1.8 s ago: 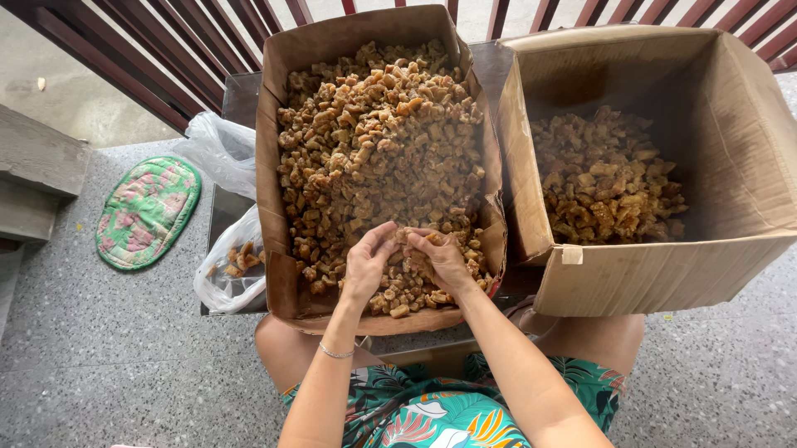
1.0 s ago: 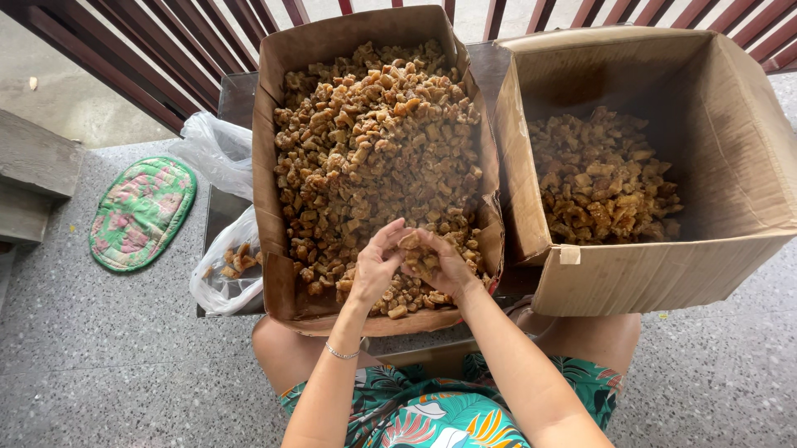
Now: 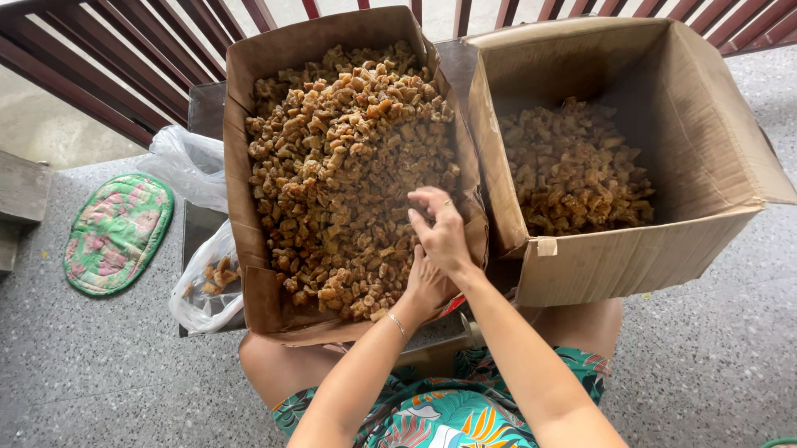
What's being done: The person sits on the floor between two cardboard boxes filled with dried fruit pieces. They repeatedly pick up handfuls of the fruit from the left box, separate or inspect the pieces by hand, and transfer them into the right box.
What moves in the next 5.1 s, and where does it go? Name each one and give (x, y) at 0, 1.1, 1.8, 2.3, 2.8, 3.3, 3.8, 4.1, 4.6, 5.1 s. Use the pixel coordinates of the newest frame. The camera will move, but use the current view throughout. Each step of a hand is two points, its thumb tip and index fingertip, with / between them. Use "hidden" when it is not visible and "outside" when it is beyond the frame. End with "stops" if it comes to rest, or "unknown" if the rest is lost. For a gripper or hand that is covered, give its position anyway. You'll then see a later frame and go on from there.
handful of dried fruit pieces: hidden (381, 245) (385, 249) (397, 252) (404, 247) (428, 234) (395, 257) (397, 247) (397, 252) (410, 245)
left hand: (458, 283)/(466, 258) (362, 222)/(378, 224) (375, 246)/(372, 240) (392, 248)/(401, 229) (369, 240)/(374, 212) (402, 268)/(406, 266) (367, 244)/(375, 240) (357, 237)/(365, 233) (380, 240)/(381, 231) (395, 244)/(399, 222)
right hand: (413, 214)/(412, 199) (402, 220)/(377, 222) (392, 243)/(383, 234) (415, 221)/(390, 228) (418, 219)/(389, 225) (434, 217)/(429, 211) (387, 242)/(377, 242) (400, 231)/(393, 232) (399, 232)/(390, 234) (413, 224)/(398, 224)

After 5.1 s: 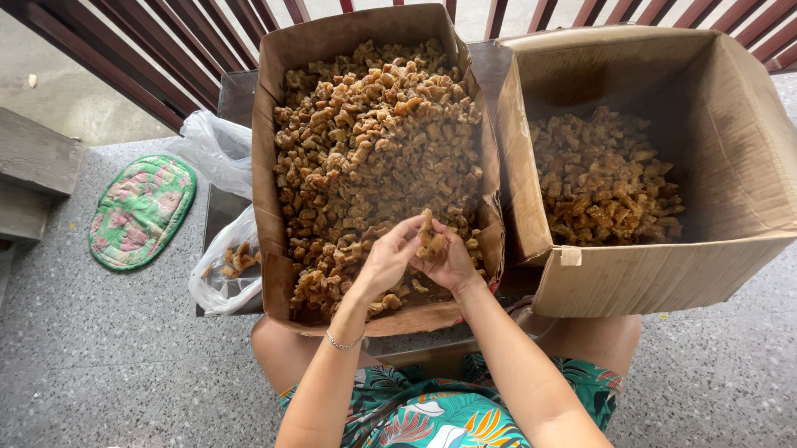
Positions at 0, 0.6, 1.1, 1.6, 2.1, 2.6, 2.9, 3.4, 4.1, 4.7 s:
handful of dried fruit pieces: (431, 243) (443, 238) (462, 228) (458, 231) (456, 235) (446, 235) (441, 238) (437, 239) (446, 234) (437, 239)
left hand: (417, 240)/(422, 219) (401, 258)/(402, 248) (433, 276)/(441, 262) (404, 269)/(415, 259) (421, 281)/(417, 263) (414, 234)/(417, 221) (420, 205)/(420, 190) (400, 188)/(413, 185) (396, 257)/(396, 245) (416, 239)/(426, 206)
right hand: (435, 222)/(420, 221) (448, 221)/(445, 209) (485, 207)/(464, 205) (479, 206)/(460, 206) (475, 209)/(456, 209) (465, 211)/(438, 205) (456, 212)/(429, 209) (453, 210)/(424, 210) (469, 210)/(446, 205) (456, 210)/(425, 208)

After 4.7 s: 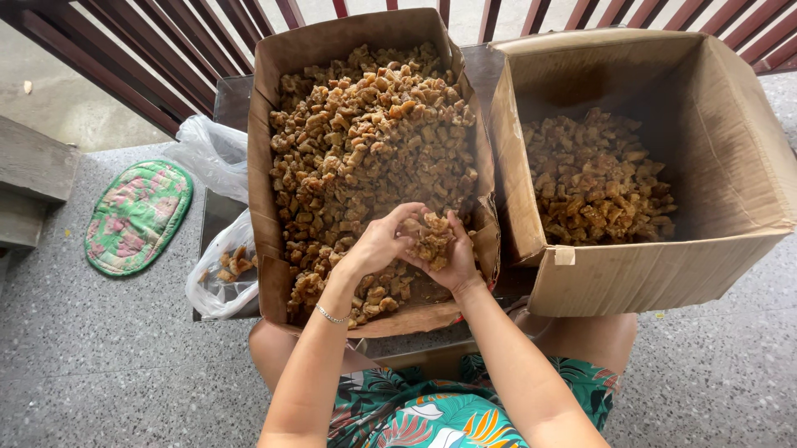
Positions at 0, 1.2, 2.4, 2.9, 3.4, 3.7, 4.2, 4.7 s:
handful of dried fruit pieces: (433, 240) (603, 172) hidden hidden hidden hidden hidden hidden
handful of dried fruit pieces: hidden hidden (386, 236) (389, 243) (416, 243) (401, 253) (404, 253) (426, 248)
left hand: (412, 240)/(422, 208) (424, 246)/(430, 231) (380, 238)/(390, 218) (361, 231)/(383, 223) (374, 233)/(385, 233) (378, 231)/(385, 240) (382, 234)/(377, 242) (414, 223)/(414, 223)
right hand: (452, 211)/(421, 209) (648, 144)/(651, 126) (437, 295)/(434, 268) (408, 235)/(392, 228) (438, 215)/(417, 210) (414, 226)/(395, 231) (394, 252)/(390, 242) (445, 216)/(416, 217)

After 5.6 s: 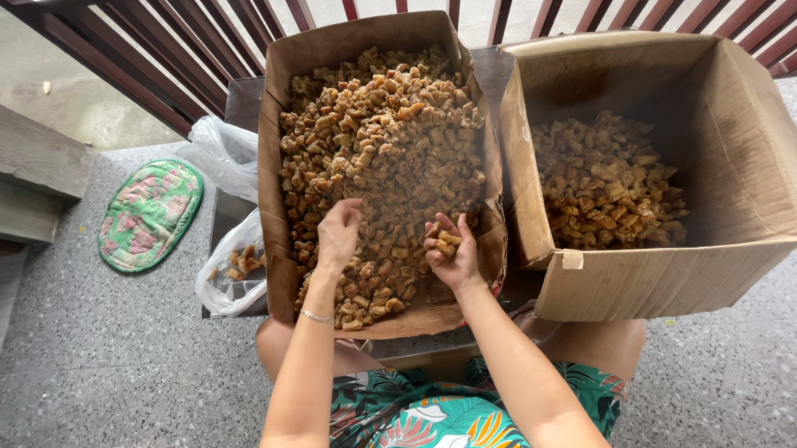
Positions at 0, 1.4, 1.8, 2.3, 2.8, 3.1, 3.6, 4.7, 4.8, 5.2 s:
handful of dried fruit pieces: (446, 243) (437, 246) (437, 248) (441, 245) (444, 244) (438, 243) (441, 243) (634, 137) (635, 123) hidden
left hand: (357, 214)/(358, 202) (406, 224)/(413, 204) (415, 234)/(416, 202) (356, 232)/(363, 215) (370, 262)/(376, 246) (401, 238)/(406, 226) (416, 225)/(421, 200) (401, 268)/(378, 234) stops
right hand: (465, 215)/(440, 215) (465, 211)/(429, 209) (460, 212)/(426, 210) (455, 216)/(439, 213) (460, 219)/(439, 216) (461, 218)/(434, 213) (461, 215)/(431, 209) (700, 83)/(670, 96) (692, 73)/(660, 82) (519, 143)/(517, 144)

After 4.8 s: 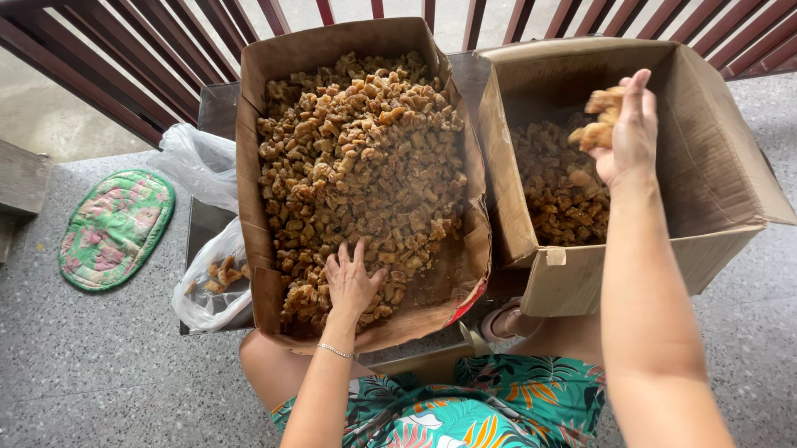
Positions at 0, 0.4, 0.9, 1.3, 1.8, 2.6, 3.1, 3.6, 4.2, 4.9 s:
handful of dried fruit pieces: hidden hidden hidden hidden (414, 251) (426, 247) (416, 250) (419, 246) (418, 245) (428, 236)
left hand: (384, 273)/(360, 238) (388, 275)/(362, 244) (395, 284)/(382, 249) (390, 291)/(386, 261) (395, 232)/(405, 226) (383, 260)/(384, 258) (391, 228)/(392, 219) (379, 253)/(384, 205) (400, 251)/(402, 235) (408, 306)/(401, 282)
right hand: (647, 73)/(620, 82) (492, 144)/(491, 145) (424, 227)/(419, 226) (427, 226)/(420, 225) (431, 216)/(397, 217) (439, 220)/(414, 221) (433, 217)/(398, 218) (435, 217)/(401, 217) (432, 219)/(400, 216) (448, 216)/(424, 207)

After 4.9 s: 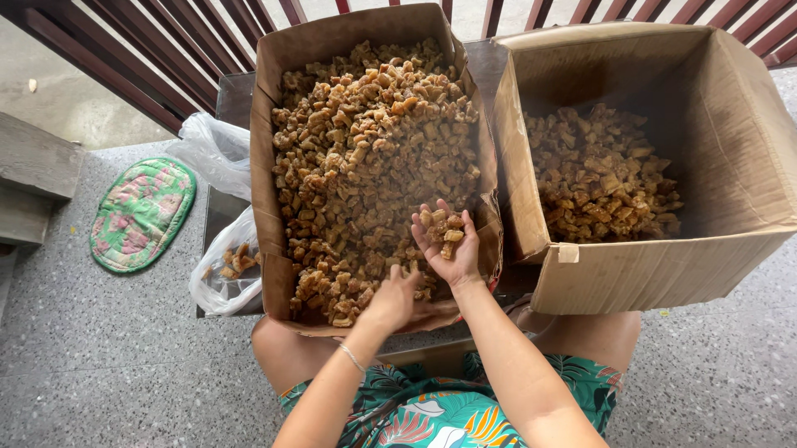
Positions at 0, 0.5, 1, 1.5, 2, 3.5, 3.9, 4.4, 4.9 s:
handful of dried fruit pieces: (443, 230) (438, 234) (429, 240) (428, 240) (426, 239) hidden hidden hidden hidden
left hand: (419, 300)/(414, 276) (385, 234)/(397, 223) (410, 232)/(411, 221) (412, 227)/(413, 222) (390, 233)/(400, 201) (432, 265)/(417, 219) (445, 279)/(423, 233) (402, 253)/(401, 245) (398, 246)/(393, 222)
right hand: (464, 211)/(441, 201) (459, 212)/(431, 206) (439, 213)/(422, 212) (440, 216)/(414, 211) (442, 216)/(422, 210) (580, 120)/(609, 93) (475, 193)/(481, 179) (424, 233)/(421, 226) (428, 225)/(412, 222)

